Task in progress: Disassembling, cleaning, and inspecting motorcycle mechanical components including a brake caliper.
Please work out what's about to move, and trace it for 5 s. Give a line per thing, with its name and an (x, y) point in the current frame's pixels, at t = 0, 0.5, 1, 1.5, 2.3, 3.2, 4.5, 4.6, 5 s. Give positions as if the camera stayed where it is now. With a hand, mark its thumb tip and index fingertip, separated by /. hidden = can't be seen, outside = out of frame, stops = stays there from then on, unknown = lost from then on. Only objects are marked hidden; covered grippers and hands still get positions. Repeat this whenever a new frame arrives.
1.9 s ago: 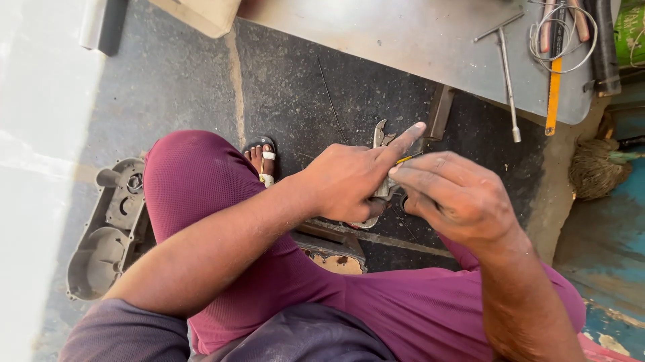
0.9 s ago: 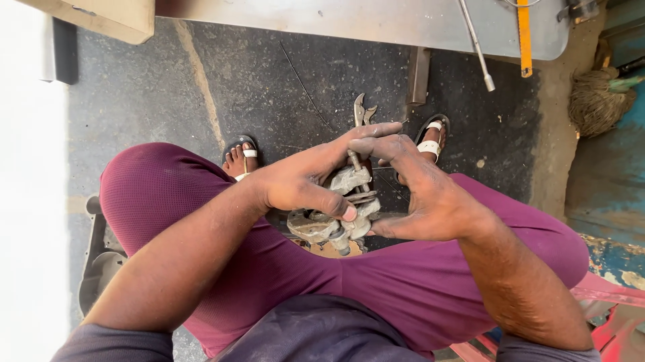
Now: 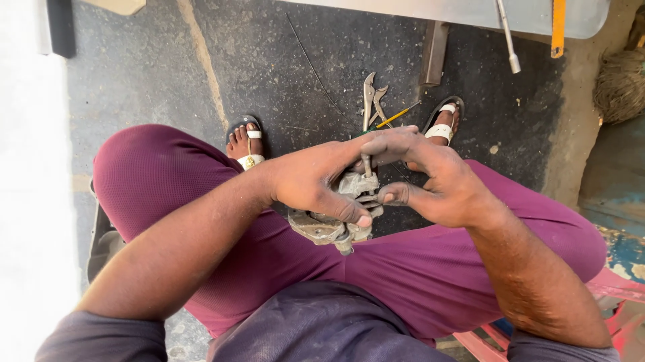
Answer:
grey metal brake caliper: (341, 209) (356, 191) (357, 165) (360, 151) (356, 153) (365, 183) (369, 180) (368, 180) (365, 173)
metal brake pad retaining pin: (367, 165) (369, 138) (351, 117) (340, 106) (334, 116) hidden hidden hidden (352, 126)
left hand: (367, 228)/(403, 131) (383, 197)/(401, 100) (384, 159)/(386, 104) (374, 128)/(367, 99) (363, 151)/(365, 82) (380, 185)/(361, 69) (368, 179)/(359, 59) (368, 179)/(369, 57) (372, 173)/(359, 41)
right hand: (381, 197)/(370, 149) (402, 178)/(407, 144) (359, 206)/(387, 132) (347, 173)/(370, 105) (354, 182)/(379, 103) (366, 155)/(366, 139) (363, 147)/(370, 133) (359, 148)/(370, 134) (384, 153)/(385, 122)

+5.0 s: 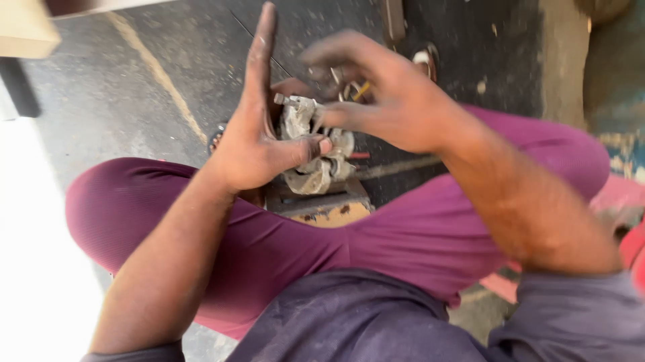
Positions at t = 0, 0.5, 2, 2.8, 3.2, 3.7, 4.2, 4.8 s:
grey metal brake caliper: (312, 146) (301, 144) (320, 154) (310, 101) (315, 102) (314, 104) (304, 104) (310, 101)
metal brake pad retaining pin: (283, 100) (273, 94) (374, 114) (359, 113) (361, 117) (355, 125) (347, 129) (352, 134)
left hand: (322, 145)/(260, 5) (316, 144)/(282, 31) (209, 14)/(281, 28) (317, 138)/(317, 85) (331, 139)/(320, 89) (326, 145)/(321, 95) (319, 149)/(312, 100) (322, 165)/(316, 102)
right hand: (325, 120)/(320, 86) (329, 130)/(327, 99) (322, 197)/(426, 106) (369, 113)/(375, 93) (368, 102)/(372, 110) (356, 122)/(366, 112) (350, 129)/(357, 122) (368, 127)/(359, 127)

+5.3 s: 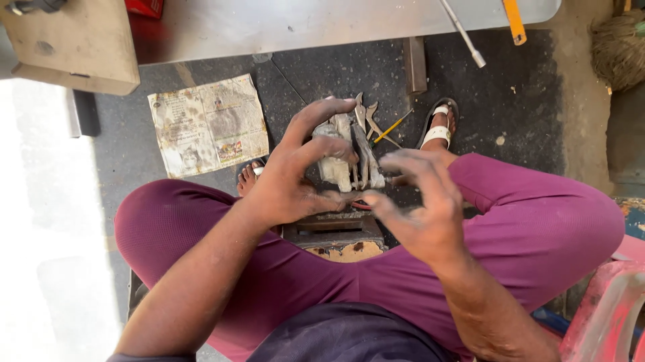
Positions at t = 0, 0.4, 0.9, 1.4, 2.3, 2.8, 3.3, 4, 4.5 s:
grey metal brake caliper: (348, 156) (344, 152) (343, 152) (341, 153) (308, 149) (312, 152) (311, 147) (303, 143) (320, 134)
metal brake pad retaining pin: (373, 185) (362, 183) (348, 180) (368, 183) hidden hidden hidden hidden hidden
left hand: (352, 204)/(347, 156) (349, 195)/(357, 149) (345, 193)/(344, 144) (336, 191)/(339, 146) (252, 141)/(308, 105) (258, 136)/(316, 109) (290, 146)/(311, 103) (241, 136)/(300, 101) (284, 167)/(311, 103)
right hand: (369, 193)/(389, 160) (365, 186)/(375, 150) (365, 195)/(381, 169) (377, 180)/(380, 173) (335, 185)/(338, 182) (334, 191)/(340, 180) (339, 175)/(340, 173) (328, 176)/(331, 168) (330, 177)/(345, 107)

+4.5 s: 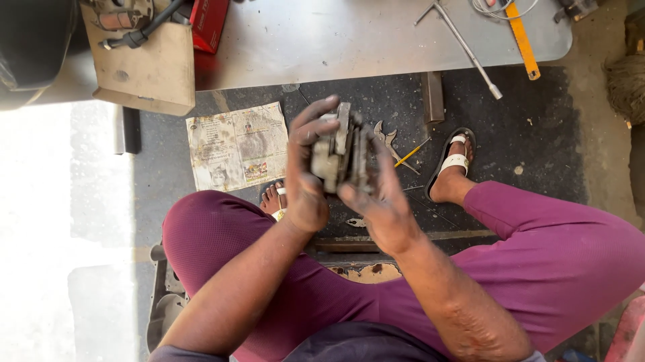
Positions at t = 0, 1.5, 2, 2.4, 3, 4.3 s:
grey metal brake caliper: (341, 151) (351, 143) (352, 145) (349, 144) (347, 141) (325, 131)
left hand: (310, 177)/(333, 125) (354, 164)/(336, 111) (362, 170)/(344, 112) (356, 166)/(342, 112) (351, 159)/(336, 109) (313, 147)/(299, 99)
right hand: (349, 189)/(362, 129) (370, 173)/(378, 131) (360, 162)/(365, 122) (355, 158)/(358, 124) (352, 153)/(362, 113) (396, 173)/(397, 165)

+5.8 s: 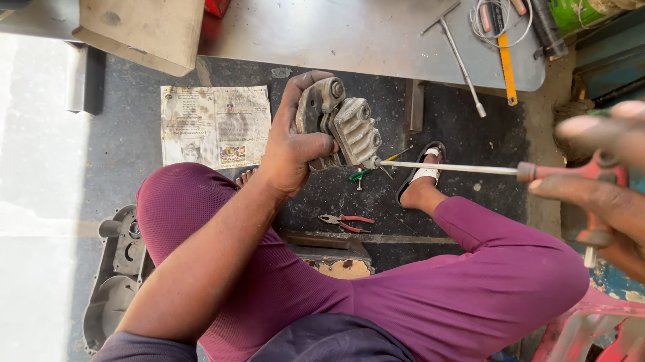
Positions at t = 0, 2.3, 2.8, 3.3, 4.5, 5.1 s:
grey metal brake caliper: (339, 123) (330, 110) (325, 115) (332, 118) (336, 123) (329, 118)
red T-handle hex key: (524, 172) hidden hidden (554, 183) (501, 170) (496, 168)
left hand: (329, 147)/(328, 79) (317, 135)/(313, 59) (312, 137)/(308, 65) (317, 141)/(320, 74) (325, 142)/(323, 79) (315, 137)/(313, 70)

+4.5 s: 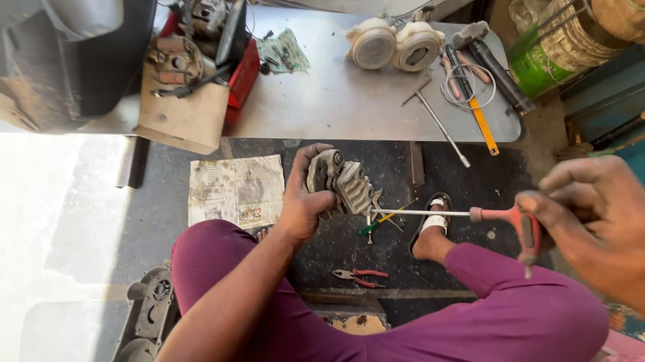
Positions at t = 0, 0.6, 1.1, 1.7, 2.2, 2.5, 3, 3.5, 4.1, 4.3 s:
grey metal brake caliper: (340, 183) (333, 179) (340, 184) (339, 187) (346, 204) (339, 199) (335, 195) (334, 195) (325, 182) (328, 178)
red T-handle hex key: (476, 214) (470, 212) (476, 234) (472, 234) (474, 267) (458, 264) (438, 265) (466, 240) (345, 250) (324, 266)
left hand: (331, 199)/(328, 150) (322, 195)/(319, 143) (328, 200)/(330, 150) (327, 203)/(329, 152) (329, 213)/(347, 167) (326, 210)/(336, 161) (324, 211)/(334, 160) (329, 200)/(322, 164) (315, 167)/(297, 156) (323, 165)/(285, 152)
right hand: (545, 224)/(543, 222) (521, 212)/(521, 204) (535, 246)/(526, 222) (519, 266)/(524, 223) (533, 273)/(502, 271) (481, 273)/(471, 257) (453, 269)/(451, 260) (501, 235)/(477, 222) (345, 261)/(347, 250) (333, 253)/(342, 236)

